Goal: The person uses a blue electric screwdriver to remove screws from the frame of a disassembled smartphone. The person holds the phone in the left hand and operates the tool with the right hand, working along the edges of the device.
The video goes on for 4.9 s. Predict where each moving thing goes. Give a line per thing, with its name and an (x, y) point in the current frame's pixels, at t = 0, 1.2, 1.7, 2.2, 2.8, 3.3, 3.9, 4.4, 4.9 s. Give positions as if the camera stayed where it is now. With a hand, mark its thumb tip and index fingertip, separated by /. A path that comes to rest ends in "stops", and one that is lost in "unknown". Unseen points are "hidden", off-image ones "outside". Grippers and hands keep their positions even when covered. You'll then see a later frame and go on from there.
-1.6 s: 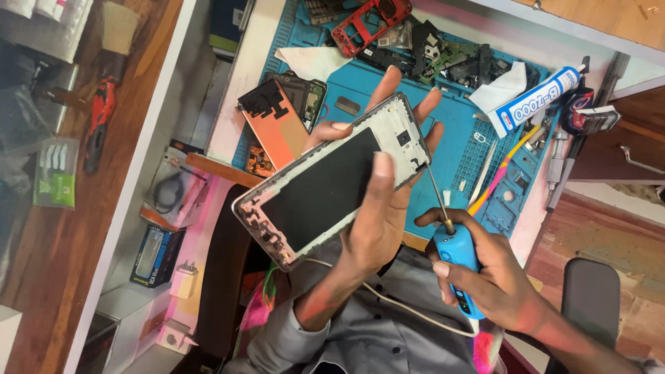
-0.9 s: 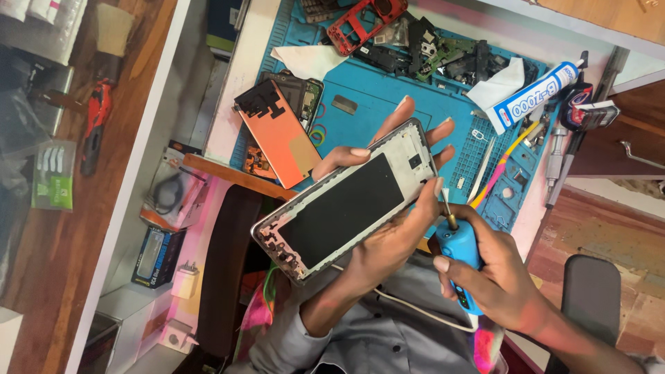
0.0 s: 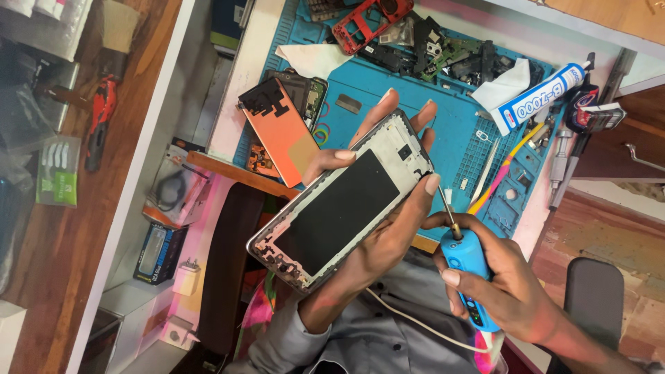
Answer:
smartphone frame: (341, 204) (350, 208) (361, 215) (358, 212) (356, 211) (341, 204) (360, 214) stops
blue corded electric screwdriver: (470, 277) (475, 276) (477, 273) (477, 273) (478, 271) (476, 271) (484, 267) (483, 267) (479, 267)
left hand: (430, 194)/(396, 117) (443, 194)/(405, 133) (452, 196)/(404, 152) (445, 196)/(400, 165) (453, 201)/(405, 157) (439, 204)/(419, 125) (456, 206)/(405, 168) (448, 208)/(402, 173) (436, 198)/(398, 168)
right hand: (447, 271)/(433, 223) (455, 270)/(442, 222) (458, 266)/(446, 223) (456, 268)/(444, 219) (460, 268)/(449, 217) (455, 268)/(444, 218) (462, 265)/(453, 218) (460, 265)/(452, 219) (448, 262)/(441, 211)

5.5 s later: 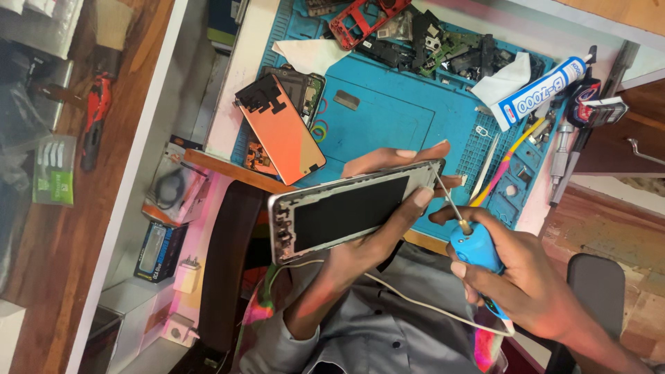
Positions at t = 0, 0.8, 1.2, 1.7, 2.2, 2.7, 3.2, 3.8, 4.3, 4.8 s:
smartphone frame: (357, 211) (371, 210) (374, 207) (373, 209) (379, 213) (378, 216) (375, 214) (376, 209) (375, 212) (373, 198)
blue corded electric screwdriver: (480, 266) (470, 261) stops
left hand: (423, 197)/(404, 158) (436, 190)/(410, 163) (436, 191)/(410, 149) (433, 188)/(408, 158) (437, 194)/(422, 171) (436, 195)/(416, 168) (434, 194)/(413, 165) (434, 191)/(414, 162) (433, 191)/(412, 162) (431, 180)/(406, 149)
right hand: (457, 268)/(442, 222) (446, 261)/(442, 220) (445, 265)/(441, 230) (447, 265)/(439, 230) (448, 270)/(443, 244) (446, 266)/(439, 243) (451, 268)/(441, 235) (454, 266)/(437, 235) (451, 266)/(438, 239) (448, 258)/(440, 228)

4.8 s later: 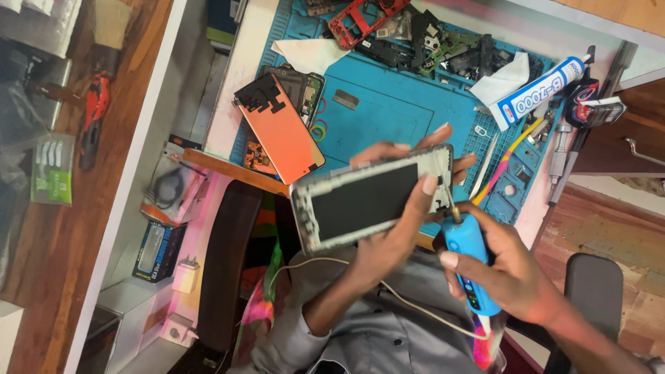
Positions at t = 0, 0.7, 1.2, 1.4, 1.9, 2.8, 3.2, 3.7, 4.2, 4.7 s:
smartphone frame: (372, 198) (369, 148) (366, 143) (367, 143) (368, 145) (356, 134) (364, 145) (351, 160) (343, 152) (350, 157)
blue corded electric screwdriver: (470, 264) (468, 244) (460, 245) (457, 247) (456, 245) (465, 238) (460, 236) (440, 239) (430, 255) (428, 250)
left hand: (430, 181)/(405, 150) (403, 161)/(399, 127) (404, 159)/(402, 130) (404, 159)/(403, 131) (403, 152)/(408, 141) (375, 135)/(376, 109) (378, 140)/(375, 100) (343, 126)/(384, 122) (357, 153)/(363, 118) (384, 179)/(366, 117)
right hand: (446, 258)/(437, 228) (474, 277)/(450, 156) (462, 274)/(438, 165) (462, 274)/(434, 167) (463, 273)/(435, 165) (475, 265)/(445, 161) (449, 231)/(422, 189) (427, 255)/(407, 214) (409, 254)/(391, 221) (410, 245)/(404, 213)

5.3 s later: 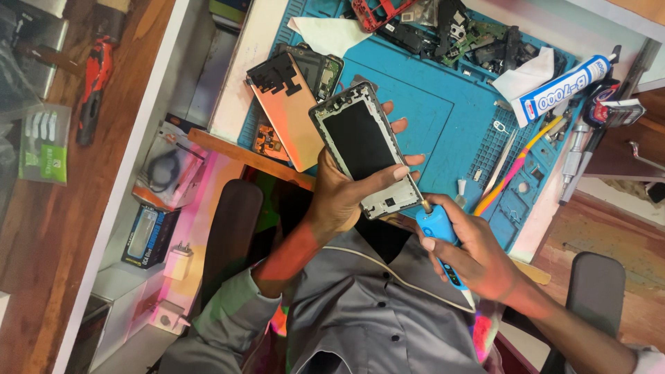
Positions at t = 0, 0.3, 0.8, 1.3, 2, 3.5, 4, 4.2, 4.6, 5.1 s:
smartphone frame: (366, 150) (363, 150) (361, 159) (376, 185) (375, 183) (373, 186) (371, 186) (370, 186) (377, 175) (417, 196)
blue corded electric screwdriver: (442, 245) (439, 245) (441, 240) (436, 247) (438, 240) (440, 241) (439, 240) (438, 239) (458, 236) (502, 218)
left hand: (401, 172)/(382, 105) (400, 170)/(379, 105) (395, 169)/(369, 115) (408, 178)/(386, 157) (408, 179)/(385, 148) (408, 179)/(380, 147) (408, 178)/(378, 151) (407, 180)/(394, 141) (407, 181)/(392, 131) (313, 210)/(416, 142)
right hand: (425, 241)/(417, 205) (423, 241)/(415, 205) (426, 240)/(425, 185) (423, 247)/(440, 171) (423, 243)/(428, 170) (425, 243)/(428, 165) (425, 242)/(429, 165) (423, 242)/(433, 169) (440, 237)/(457, 169) (471, 219)/(493, 168)

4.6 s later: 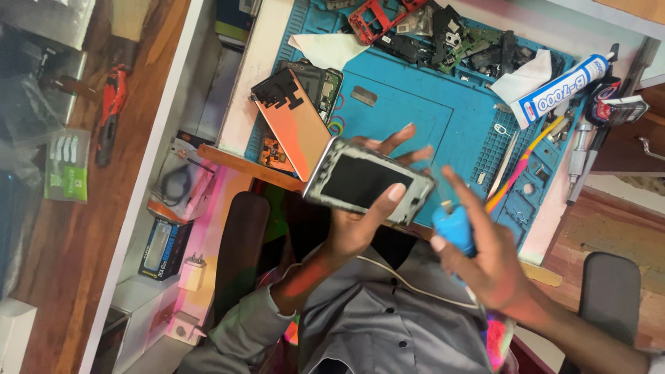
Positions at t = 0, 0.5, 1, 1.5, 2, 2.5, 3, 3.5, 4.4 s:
smartphone frame: (370, 183) (411, 201) (410, 213) (386, 187) (393, 190) stops
blue corded electric screwdriver: (456, 239) (501, 220) (513, 202) (427, 262) (421, 258) (422, 257) (426, 255) stops
left hand: (399, 187)/(381, 140) (304, 219)/(402, 149) (361, 142)/(458, 161) (346, 145)/(412, 139) (358, 146)/(421, 143) (363, 148)/(419, 144) (361, 147)/(417, 139) stops
right hand: (439, 241)/(452, 173) (469, 221)/(490, 170) (476, 206)/(496, 158) (414, 273)/(398, 237) (405, 268)/(396, 229) (404, 262)/(394, 230) (409, 255)/(399, 225) stops

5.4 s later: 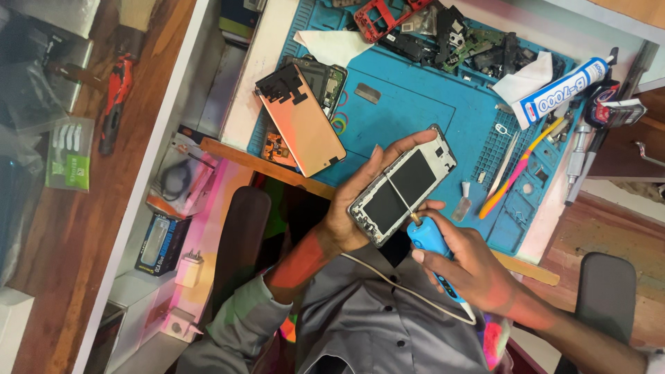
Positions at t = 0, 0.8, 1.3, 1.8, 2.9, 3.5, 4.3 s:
smartphone frame: (402, 186) (401, 184) (392, 177) (408, 189) (405, 189) (386, 194) (388, 206)
blue corded electric screwdriver: (432, 255) (445, 245) (450, 243) (419, 272) (475, 249) (458, 255) (447, 260)
left hand: (374, 144)/(429, 138) (368, 144)/(419, 130) (350, 135)/(412, 120) (360, 142)/(433, 138) (412, 196)/(372, 114) (404, 171)/(388, 129) (413, 181)/(387, 154)
right hand: (416, 253)/(409, 231) (428, 239)/(423, 213) (432, 239)/(422, 211) (400, 279)/(388, 245) (444, 245)/(461, 206) (442, 249)/(431, 199) (428, 252)/(423, 202)

